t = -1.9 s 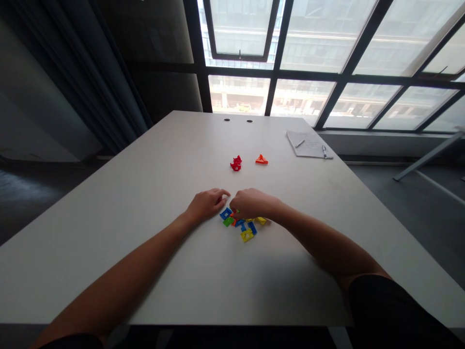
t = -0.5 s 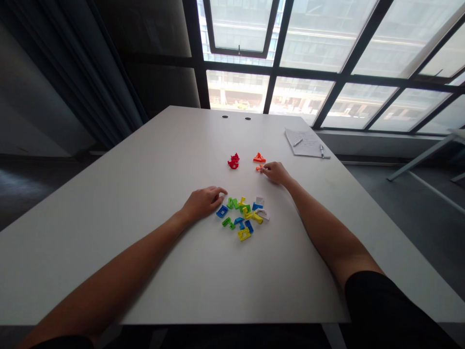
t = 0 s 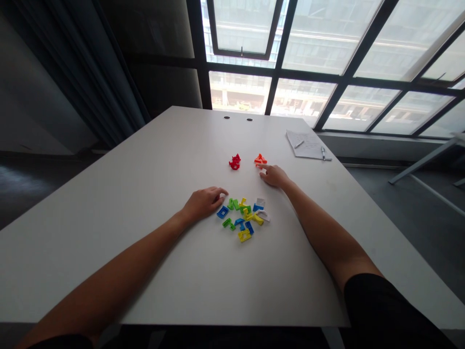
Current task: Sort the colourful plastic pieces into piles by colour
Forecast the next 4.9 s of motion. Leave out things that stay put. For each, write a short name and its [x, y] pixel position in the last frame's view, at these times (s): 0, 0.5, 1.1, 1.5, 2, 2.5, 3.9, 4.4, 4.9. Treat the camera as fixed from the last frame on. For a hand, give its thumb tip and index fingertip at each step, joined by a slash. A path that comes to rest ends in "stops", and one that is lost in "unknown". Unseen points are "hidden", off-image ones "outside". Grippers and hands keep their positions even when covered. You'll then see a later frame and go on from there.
small yellow plastic piece: [243, 203] [243, 203] [246, 191] [259, 183] [257, 189] [259, 182] [263, 173] stops
curved yellow plastic piece: [249, 216] [249, 216] [249, 216] [249, 216] [249, 216] [249, 216] [248, 208] [265, 177] [263, 177]
right hand: [261, 174]/[258, 165] [248, 190]/[247, 189] [249, 187]/[248, 187] [263, 178]/[262, 180] [260, 182]/[259, 183] [259, 185]/[259, 181] [248, 203]/[248, 202] [268, 174]/[270, 176] [266, 170]/[266, 169]

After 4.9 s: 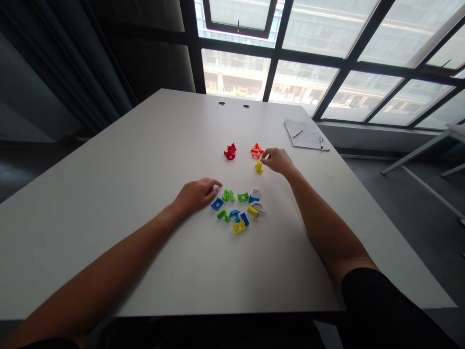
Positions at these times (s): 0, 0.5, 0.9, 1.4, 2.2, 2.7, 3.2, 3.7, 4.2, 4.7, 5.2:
narrow yellow plastic piece: [254, 210] [254, 210] [253, 211] [260, 177] [261, 172] stops
square yellow plastic piece: [239, 227] [239, 227] [239, 227] [239, 227] [239, 227] [239, 227] [239, 231] [258, 175] stops
right hand: [263, 160]/[262, 160] [262, 198]/[263, 199] [255, 217]/[255, 214] [265, 179]/[263, 177] [263, 185]/[261, 187] [243, 236]/[243, 225] [244, 238]/[244, 227] [264, 180]/[262, 178] [263, 179]/[264, 178] [266, 182]/[267, 186] [267, 194]/[259, 187]

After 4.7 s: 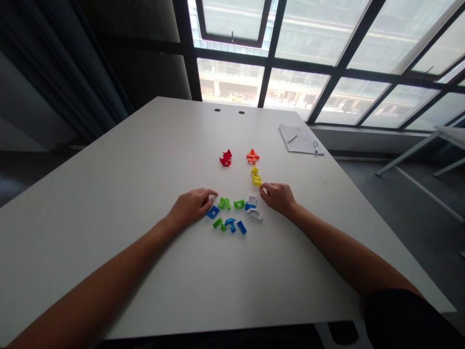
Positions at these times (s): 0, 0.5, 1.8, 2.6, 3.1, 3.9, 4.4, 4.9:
square white plastic piece: [252, 200] [252, 200] [279, 187] [275, 188] [270, 194] [273, 195] [278, 186] [285, 178]
right hand: [262, 189]/[264, 192] [264, 200]/[255, 193] [283, 194]/[283, 192] [279, 189]/[277, 187] [269, 198]/[263, 195] [273, 200]/[272, 195] [275, 191]/[276, 184] [283, 180]/[284, 172]

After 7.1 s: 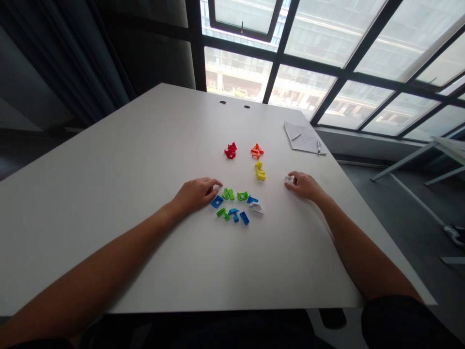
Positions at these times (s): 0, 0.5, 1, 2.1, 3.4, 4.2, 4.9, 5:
curved white plastic piece: [256, 206] [256, 206] [262, 209] [284, 172] stops
narrow white plastic piece: [258, 210] [258, 210] [258, 210] [268, 218] [284, 177] stops
small blue plastic piece: [252, 200] [252, 200] [252, 200] [252, 200] [253, 203] [232, 170] [227, 170] [232, 156]
right hand: [287, 184]/[287, 177] [257, 206]/[259, 202] [264, 205]/[264, 207] [268, 222]/[264, 219] [254, 206]/[254, 201] [234, 169]/[235, 170] [230, 169]/[229, 168] [237, 157]/[235, 156]

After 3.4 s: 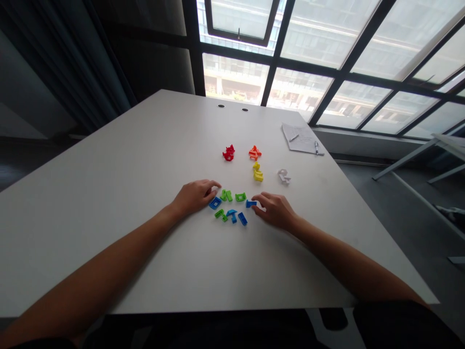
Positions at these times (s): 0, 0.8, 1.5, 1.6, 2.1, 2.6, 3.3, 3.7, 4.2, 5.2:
small blue plastic piece: [251, 204] [230, 172] [225, 172] [231, 158] [278, 154] stops
rectangular blue plastic piece: [243, 219] [243, 219] [243, 219] [243, 219] [243, 219] [243, 219] [285, 154] [280, 155] stops
curved blue plastic piece: [232, 214] [232, 214] [232, 214] [232, 214] [232, 214] [232, 214] [232, 214] [232, 214] [232, 214] [284, 159]
right hand: [253, 207]/[253, 202] [233, 171]/[233, 172] [229, 170]/[228, 170] [235, 159]/[233, 158] [281, 154]/[281, 154] [249, 191]/[248, 188] [287, 157]/[287, 155] [282, 157]/[285, 153] [231, 228]/[232, 211] [280, 161]/[289, 163]

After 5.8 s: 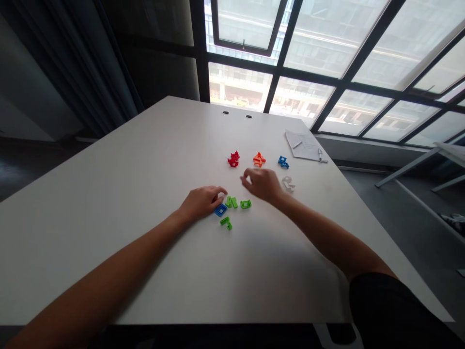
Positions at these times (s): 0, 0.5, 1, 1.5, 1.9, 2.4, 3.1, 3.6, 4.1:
square blue plastic piece: [221, 210] [222, 209] [226, 211] [220, 206] [216, 215] [214, 217] [276, 161] [285, 165] [286, 169]
right hand: [243, 177]/[247, 178] [217, 214]/[222, 204] [223, 215]/[225, 213] [224, 210]/[221, 206] [227, 211]/[221, 215] [215, 214]/[216, 215] [278, 163]/[275, 163] [288, 169]/[289, 165] [248, 198]/[249, 192]

